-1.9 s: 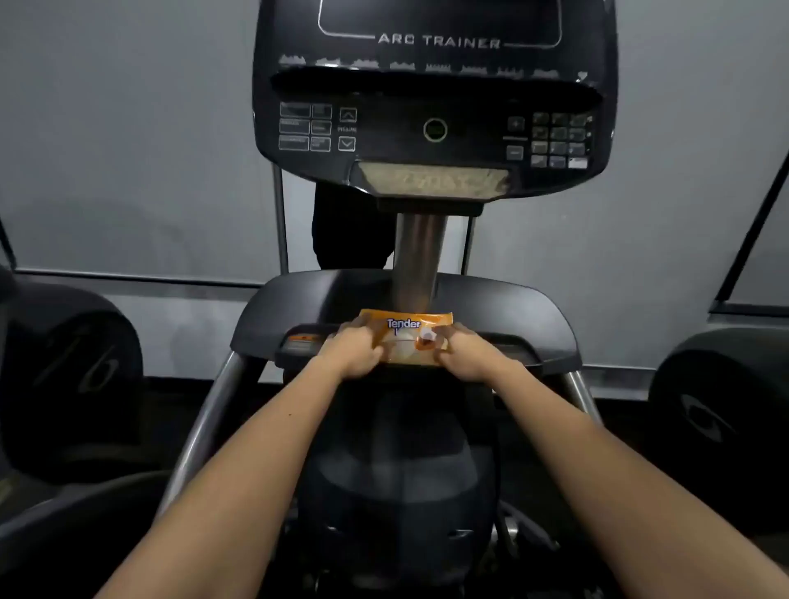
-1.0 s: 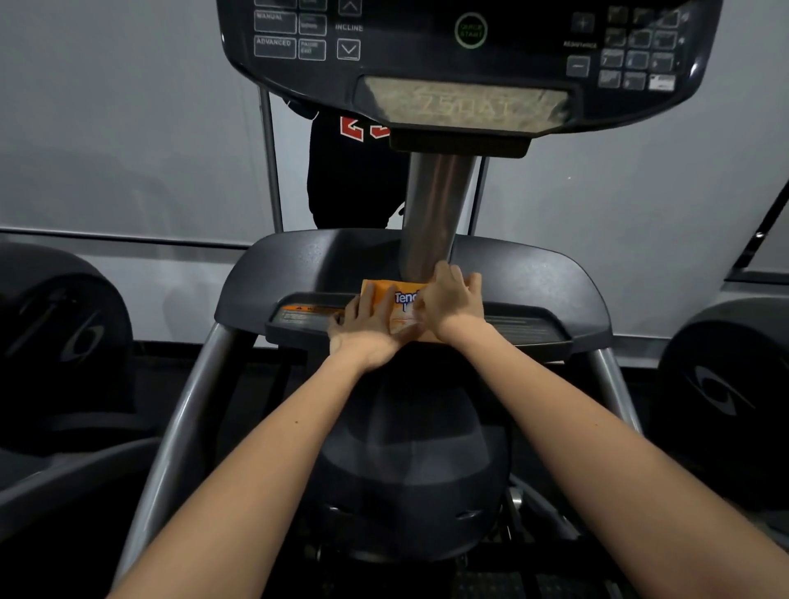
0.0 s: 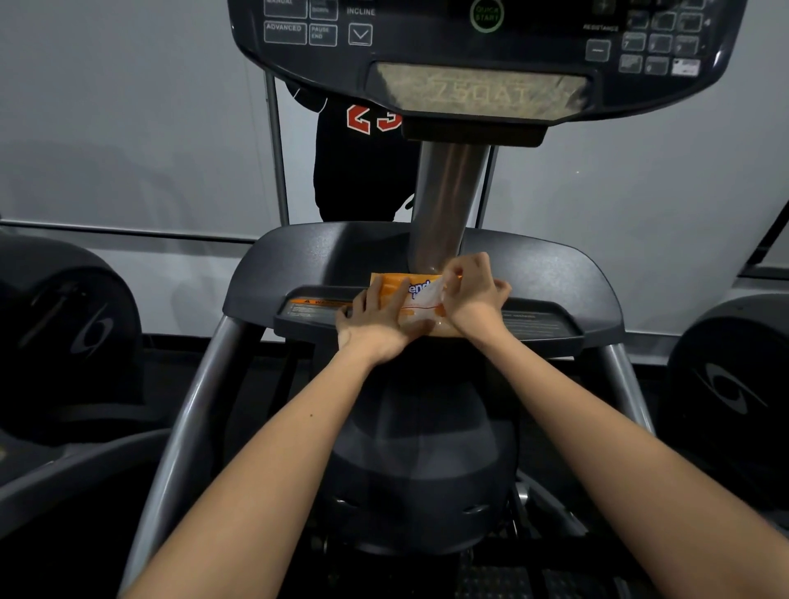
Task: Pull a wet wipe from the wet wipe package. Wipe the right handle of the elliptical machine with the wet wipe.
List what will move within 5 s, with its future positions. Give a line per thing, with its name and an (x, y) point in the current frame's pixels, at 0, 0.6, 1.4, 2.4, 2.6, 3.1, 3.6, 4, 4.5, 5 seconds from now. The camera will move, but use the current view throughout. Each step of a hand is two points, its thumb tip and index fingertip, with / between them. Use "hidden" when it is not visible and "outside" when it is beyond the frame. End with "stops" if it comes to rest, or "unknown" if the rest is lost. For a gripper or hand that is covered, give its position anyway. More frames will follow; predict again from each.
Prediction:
orange wet wipe package: (420, 304) (429, 305) (430, 308) (406, 291) stops
white wet wipe: (434, 290) (452, 267) (448, 246) (520, 413) (586, 553) hidden hidden hidden hidden hidden
left hand: (431, 319)/(407, 276) (433, 320)/(407, 278) (442, 312)/(413, 277) (504, 309)/(521, 358) (570, 371)/(585, 389) unknown
right hand: (454, 273)/(443, 277) (502, 225)/(491, 220) (480, 157)/(474, 162) (585, 310)/(550, 345) outside/(524, 491) unknown

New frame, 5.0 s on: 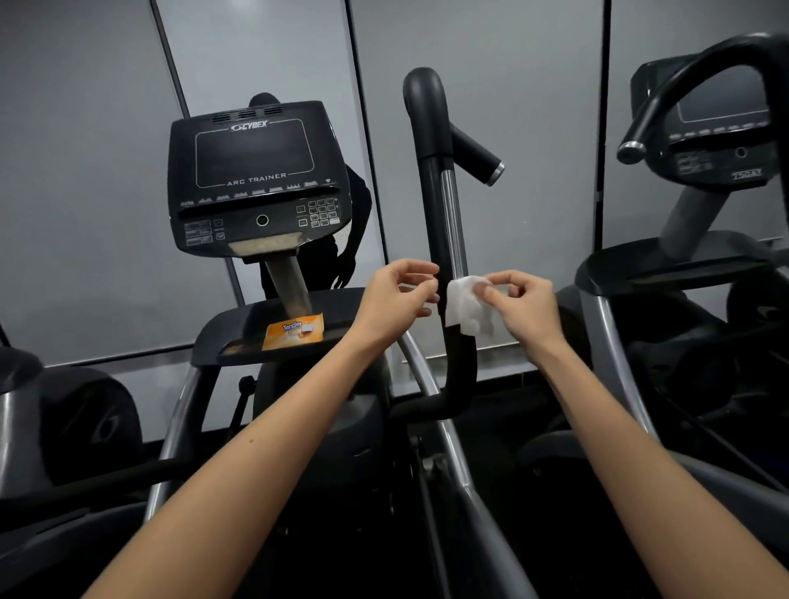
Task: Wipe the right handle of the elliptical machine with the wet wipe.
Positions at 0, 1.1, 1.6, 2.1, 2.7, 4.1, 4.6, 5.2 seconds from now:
white wet wipe: (467, 305) (479, 332) (473, 344) (455, 265) (457, 264) (455, 255) (461, 299) (464, 295)
left hand: (434, 281)/(440, 271) (442, 292)/(432, 250) (441, 291)/(429, 250) (441, 293)/(429, 249) (442, 293)/(430, 249) (441, 302)/(432, 251) (445, 301)/(432, 250) (463, 279)/(457, 280)
right hand: (475, 283)/(477, 283) (473, 337)/(465, 311) (477, 336)/(472, 316) (466, 255)/(465, 239) (462, 260)/(465, 240) (459, 245)/(455, 233) (464, 293)/(467, 275) (460, 271)/(464, 270)

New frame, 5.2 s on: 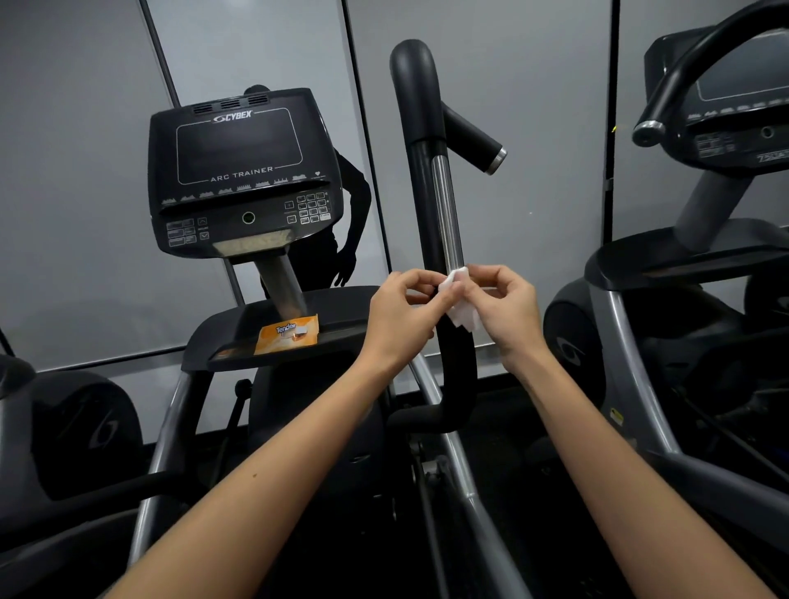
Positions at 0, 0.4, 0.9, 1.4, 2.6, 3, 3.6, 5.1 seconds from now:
white wet wipe: (460, 299) (432, 265) (423, 278) (427, 229) (429, 240) (430, 236) (426, 213) (428, 266)
left hand: (458, 281)/(452, 283) (404, 239)/(404, 240) (425, 285)/(425, 255) (441, 236)/(392, 196) (438, 244)/(422, 213) (441, 241)/(417, 202) (428, 216)/(415, 184) (426, 258)/(429, 247)
right hand: (456, 271)/(460, 270) (458, 260)/(460, 252) (458, 259)/(458, 232) (458, 259)/(460, 233) (458, 258)/(459, 236) (458, 255)/(453, 232) (460, 262)/(448, 244) (460, 263)/(448, 245)

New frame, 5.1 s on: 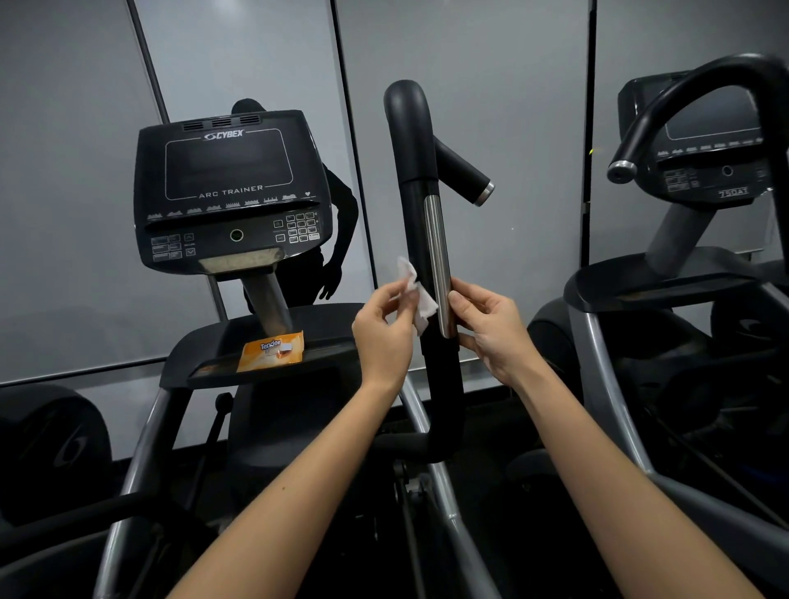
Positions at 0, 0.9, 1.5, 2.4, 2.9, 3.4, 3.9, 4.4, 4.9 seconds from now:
white wet wipe: (417, 296) (421, 273) (420, 332) (426, 341) (450, 368) (448, 377) (465, 357) (455, 362) (436, 302)
left hand: (415, 289)/(418, 278) (427, 275)/(412, 246) (418, 327)/(416, 310) (428, 336)/(417, 324) (423, 350)/(437, 343) (426, 327)/(418, 302) (425, 333)/(416, 302) (425, 342)/(417, 313) (420, 329)/(415, 312)
right hand: (448, 294)/(436, 275) (442, 308)/(445, 283) (442, 307)/(442, 281) (444, 302)/(445, 278) (454, 360)/(458, 351) (448, 385)/(457, 356) (462, 361)/(444, 360) (457, 358)/(454, 345) (440, 309)/(447, 284)

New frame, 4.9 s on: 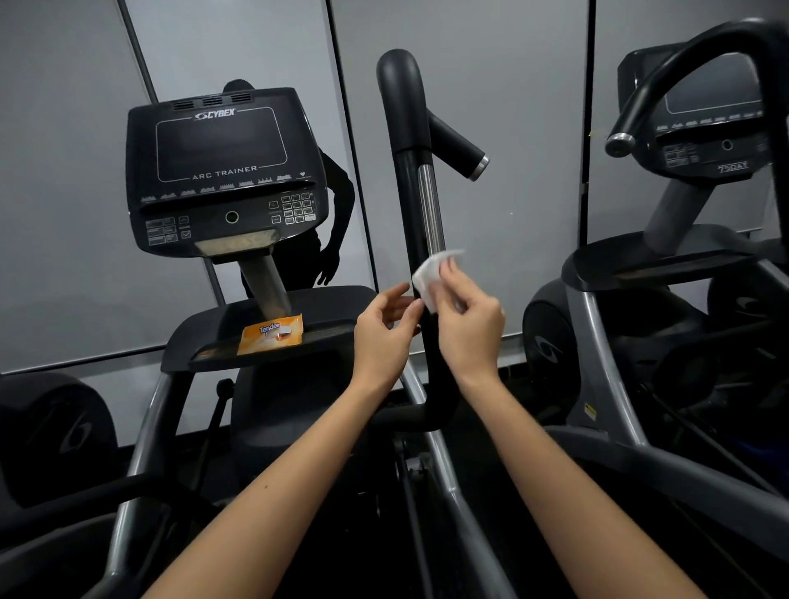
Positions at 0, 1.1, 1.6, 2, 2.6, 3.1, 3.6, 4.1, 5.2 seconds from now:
white wet wipe: (433, 275) (435, 237) (447, 221) (442, 197) (431, 168) (420, 206) (392, 174) (409, 183) (408, 310)
left hand: (417, 304)/(412, 287) (405, 217)/(393, 190) (408, 217)/(398, 180) (407, 216)/(395, 175) (409, 212)/(401, 178) (403, 203)/(403, 213) (389, 165)/(380, 159) (410, 199)/(405, 162) (414, 309)/(414, 296)
right hand: (437, 283)/(444, 257) (443, 241)/(438, 218) (446, 222)/(428, 232) (443, 186)/(429, 222) (432, 151)/(418, 181) (429, 185)/(415, 179) (439, 214)/(436, 195) (434, 229)/(438, 192) (449, 285)/(446, 259)

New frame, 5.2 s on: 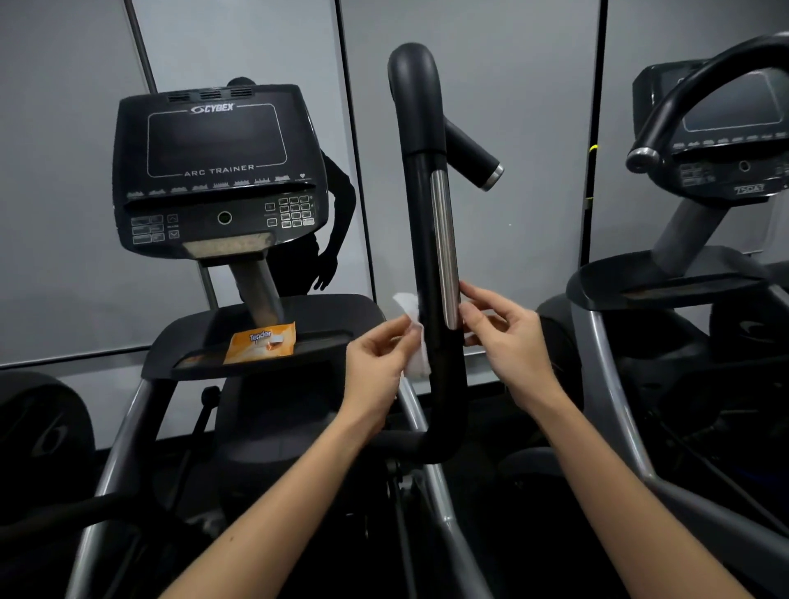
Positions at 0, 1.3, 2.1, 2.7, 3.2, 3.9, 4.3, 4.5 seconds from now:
white wet wipe: (412, 331) (430, 389) (468, 376) (475, 353) (459, 362) (446, 303) (434, 231) (455, 215)
left hand: (419, 330)/(419, 315) (429, 382)/(440, 368) (435, 350)/(451, 358) (415, 339)/(419, 320) (421, 326)/(424, 307) (409, 267)/(410, 248) (404, 242)/(407, 227) (405, 221)/(408, 206)
right hand: (460, 305)/(457, 276) (461, 310)/(463, 279) (490, 332)/(471, 343) (463, 344)/(449, 335) (464, 355)/(473, 329) (446, 301)/(462, 267) (439, 240)/(445, 200) (456, 203)/(441, 248)

